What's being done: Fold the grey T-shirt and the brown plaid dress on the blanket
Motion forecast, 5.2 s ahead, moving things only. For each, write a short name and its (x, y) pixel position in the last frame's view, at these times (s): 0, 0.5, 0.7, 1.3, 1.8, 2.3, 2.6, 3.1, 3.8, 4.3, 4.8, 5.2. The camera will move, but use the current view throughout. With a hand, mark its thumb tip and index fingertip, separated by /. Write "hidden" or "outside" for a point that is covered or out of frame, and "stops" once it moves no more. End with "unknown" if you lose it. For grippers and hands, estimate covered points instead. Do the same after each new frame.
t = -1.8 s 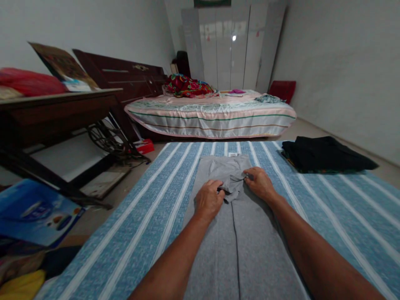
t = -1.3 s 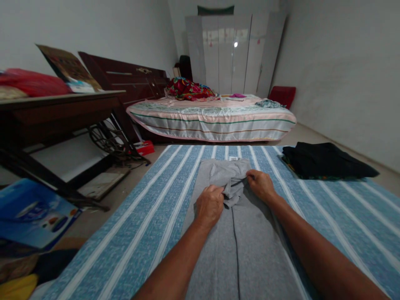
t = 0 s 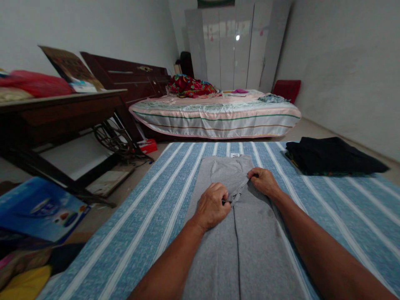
grey T-shirt: (236, 231) (236, 232) (236, 232) (235, 233) (235, 235) (232, 241) (234, 251) stops
left hand: (223, 203)/(227, 202) (223, 191)/(226, 192) (217, 186)/(219, 185) (217, 198)/(220, 190) (216, 205)/(220, 190) (210, 207)/(218, 201) (206, 221)/(216, 210) outside unknown
right hand: (254, 179)/(248, 178) (237, 182)/(236, 182) (231, 192)/(231, 188) (229, 204)/(225, 193) (229, 206)/(226, 193) (231, 208)/(230, 192) (255, 218)/(250, 208) outside unknown

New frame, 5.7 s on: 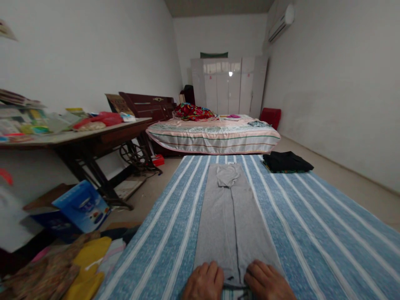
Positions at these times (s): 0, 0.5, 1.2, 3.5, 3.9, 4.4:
left hand: (212, 284)/(218, 278) (209, 287)/(221, 282) (210, 282)/(219, 281) (209, 201)/(214, 208) (213, 181)/(213, 183) (213, 181)/(214, 181)
right hand: (246, 283)/(244, 281) (255, 290)/(245, 278) (262, 288)/(247, 278) (251, 197)/(250, 206) (238, 182)/(240, 182) (238, 181)/(238, 183)

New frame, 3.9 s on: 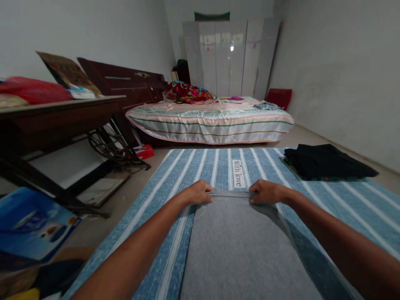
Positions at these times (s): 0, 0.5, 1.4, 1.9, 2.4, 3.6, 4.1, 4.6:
grey T-shirt: (239, 247) (241, 243) (240, 242) (243, 253) (243, 253) (247, 227) (243, 213) (239, 210)
left hand: (210, 201)/(210, 202) (210, 199)/(212, 196) (205, 189)/(206, 183) (227, 241)/(229, 217) (224, 272)/(228, 243) (242, 204)/(249, 224) (215, 202)/(216, 198) (205, 206)/(206, 202)
right hand: (254, 201)/(257, 202) (253, 199)/(252, 200) (255, 190)/(255, 191) (266, 202)/(261, 200) (310, 295)/(292, 268) (263, 218)/(263, 225) (261, 195)/(255, 193) (253, 186)/(257, 185)

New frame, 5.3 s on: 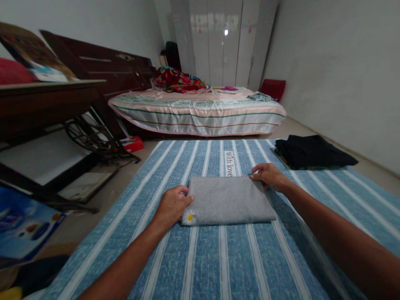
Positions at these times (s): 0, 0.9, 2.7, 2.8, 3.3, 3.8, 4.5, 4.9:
grey T-shirt: (228, 200) (228, 200) outside outside outside hidden outside outside
left hand: (195, 197)/(192, 195) (202, 185)/(199, 179) outside outside outside unknown
right hand: (251, 177)/(252, 174) (247, 182)/(252, 178) outside outside outside unknown

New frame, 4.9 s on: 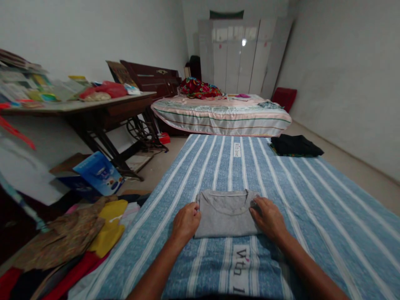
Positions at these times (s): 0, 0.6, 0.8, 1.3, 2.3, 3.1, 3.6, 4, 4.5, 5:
grey T-shirt: (227, 214) (226, 214) (226, 213) (233, 212) (237, 218) (237, 218) (237, 218) (237, 218) (237, 218) (232, 217)
left hand: (197, 213)/(200, 213) (196, 211)/(198, 217) (193, 212)/(196, 218) (216, 212)/(208, 198) (219, 217)/(211, 203) (220, 222)/(214, 206) (221, 222)/(215, 207) stops
right hand: (253, 209)/(252, 202) (254, 205)/(252, 200) (255, 203)/(252, 199) (258, 192)/(255, 191) (253, 195)/(251, 197) (252, 197)/(253, 199) (253, 198)/(254, 199) (239, 192)/(239, 191) (207, 201)/(207, 203) (207, 200)/(207, 202)

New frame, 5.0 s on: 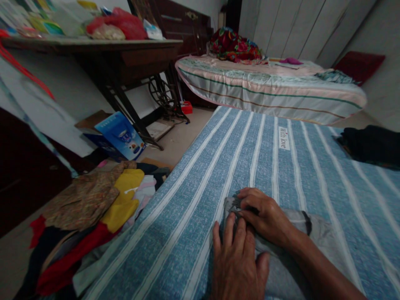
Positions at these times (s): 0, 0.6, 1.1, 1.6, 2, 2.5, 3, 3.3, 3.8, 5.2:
grey T-shirt: (283, 253) (285, 254) (275, 241) (281, 242) (281, 238) (278, 234) (280, 236) (278, 236) (278, 236) (275, 242)
left hand: (263, 253)/(253, 226) (263, 251)/(255, 224) (254, 241)/(252, 221) (258, 238)/(249, 214) (257, 238)/(248, 214) (279, 238)/(274, 218) (315, 210)/(309, 209) (316, 210)/(309, 207) (317, 210)/(311, 210) (238, 208)/(241, 199)
right hand: (243, 210)/(244, 215) (233, 210)/(235, 214) (228, 196)/(234, 198) (323, 216)/(315, 208) (319, 211)/(311, 213) (315, 207)/(308, 208) (317, 208)/(309, 206) (327, 215)/(319, 211) (331, 229)/(322, 223) (322, 235)/(318, 221)

